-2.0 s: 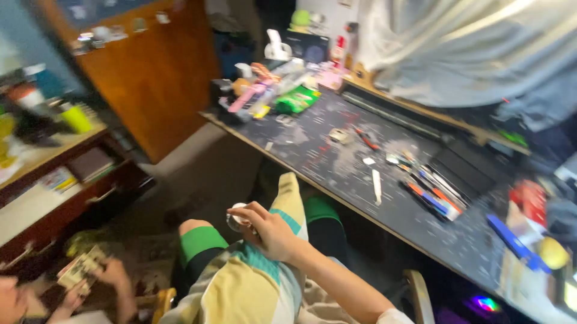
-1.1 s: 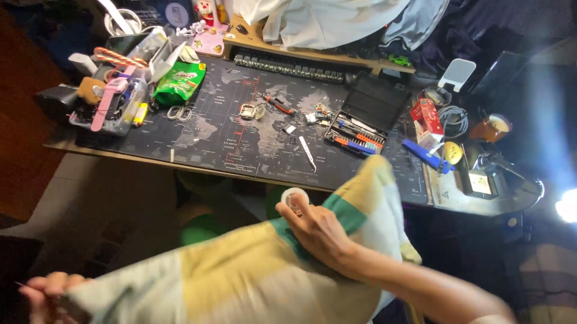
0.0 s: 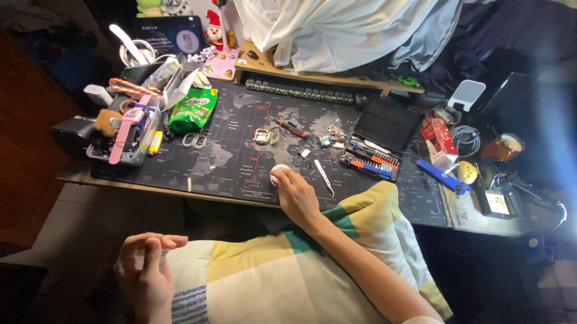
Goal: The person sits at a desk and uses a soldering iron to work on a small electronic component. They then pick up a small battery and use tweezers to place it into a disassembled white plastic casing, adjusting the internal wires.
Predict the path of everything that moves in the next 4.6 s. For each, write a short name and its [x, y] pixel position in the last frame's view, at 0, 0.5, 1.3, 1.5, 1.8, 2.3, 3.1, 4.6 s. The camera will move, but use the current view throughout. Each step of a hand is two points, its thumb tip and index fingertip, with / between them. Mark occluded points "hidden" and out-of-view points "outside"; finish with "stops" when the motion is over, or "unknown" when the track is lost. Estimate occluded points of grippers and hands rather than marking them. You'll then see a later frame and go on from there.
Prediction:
white solder spool: [279, 174] [270, 169] [271, 161] [267, 161] [274, 161] [289, 153] [292, 160] [286, 166]
small battery with red wire: hidden hidden hidden hidden hidden hidden [266, 160] [243, 167]
left hand: [152, 239]/[158, 240] [182, 232]/[187, 236] [244, 144]/[247, 149] [246, 147]/[249, 155] [254, 152]/[252, 153] [284, 163]/[272, 160] [279, 157]/[275, 156] [257, 167]/[256, 165]
right hand: [280, 184]/[273, 176] [271, 174]/[264, 162] [275, 197]/[273, 182] [265, 174]/[264, 151] [270, 175]/[271, 152] [289, 167]/[285, 159] [299, 167]/[288, 167] [289, 174]/[283, 152]

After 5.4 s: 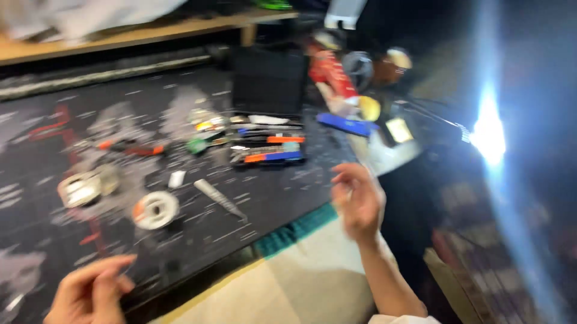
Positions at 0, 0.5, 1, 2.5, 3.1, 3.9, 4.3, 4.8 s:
black soldering iron: [442, 119] hidden hidden [153, 265] [148, 268] stops
left hand: [105, 262]/[120, 260] [100, 278]/[107, 275] [109, 281]/[104, 280] [100, 280]/[100, 280] [98, 282]/[99, 282] [99, 284]/[99, 284] stops
right hand: [339, 184]/[337, 171] [386, 101]/[382, 96] unknown

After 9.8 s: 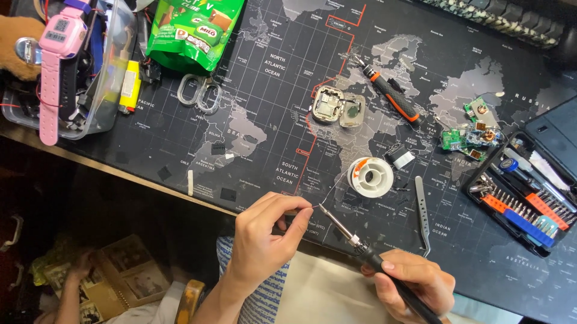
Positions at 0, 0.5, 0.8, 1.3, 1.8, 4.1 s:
black soldering iron: [375, 261] [376, 262] [382, 262] [447, 318] outside hidden
small battery with red wire: [310, 208] [311, 208] [311, 211] [307, 221] hidden [253, 205]
left hand: [307, 208]/[308, 212] [308, 208]/[309, 212] [308, 210]/[309, 213] [304, 224]/[304, 222] [268, 206]/[269, 203] [239, 196]/[249, 194]
right hand: [379, 277]/[387, 267] [380, 276]/[387, 266] [389, 277]/[397, 267] outside/[456, 314] outside [389, 230]/[373, 207]

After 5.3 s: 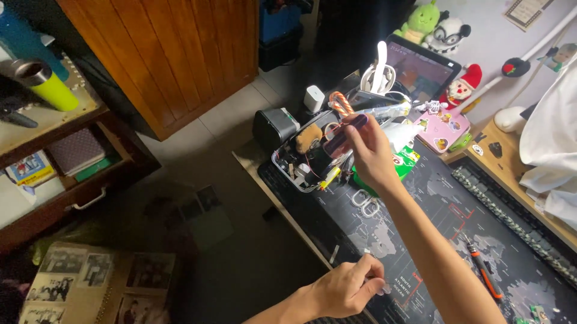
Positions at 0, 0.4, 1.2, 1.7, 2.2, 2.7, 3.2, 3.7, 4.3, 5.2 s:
pink smartwatch: [347, 131] [366, 122] [360, 130] [328, 144] stops
white paper packet: [401, 135] [401, 135] [401, 135] [401, 135] [401, 135] [401, 135] [401, 135] [401, 135] [402, 123] [385, 160]
right hand: [349, 127]/[345, 124] [373, 110]/[364, 110] [373, 128]/[363, 121] [311, 204]/[303, 158] [402, 110]/[419, 94] [405, 122]/[407, 106] [403, 134]/[412, 108] [476, 110]/[483, 81] [427, 113]/[428, 113] [499, 225]/[508, 204]

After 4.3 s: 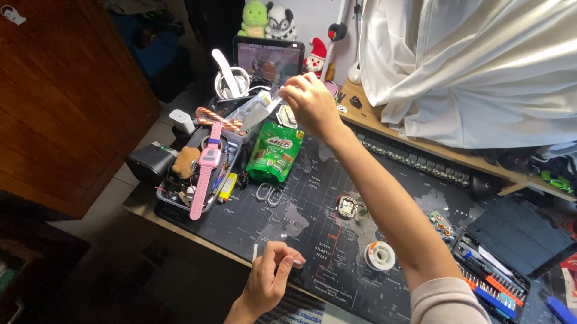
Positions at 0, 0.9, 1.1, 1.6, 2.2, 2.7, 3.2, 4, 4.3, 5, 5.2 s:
small battery with red wire: [297, 262] [303, 263] [309, 265] [353, 300] [399, 321] [402, 319] [402, 300] [402, 273] [402, 273] [397, 271] [398, 271]
white paper packet: [261, 112] [275, 147] [275, 147] [275, 147] [275, 147] [275, 147] [275, 147] [275, 147] [275, 147] hidden hidden
left hand: [290, 257]/[292, 256] [298, 257]/[295, 254] [303, 260]/[300, 257] [348, 293]/[346, 290] [397, 311]/[390, 310] [402, 309]/[393, 310] [401, 296]/[398, 297] [399, 273]/[396, 276] [399, 271]/[396, 275] [393, 270]/[392, 273] [394, 270]/[392, 273]
right hand: [279, 95]/[282, 95] [360, 165]/[352, 147] [427, 229]/[413, 206] [469, 282]/[453, 267] [402, 267]/[410, 265] [408, 266]/[416, 269] [412, 270]/[415, 271] [409, 273]/[412, 274] [410, 272]/[413, 274] [428, 273]/[427, 276] [432, 275]/[435, 279]

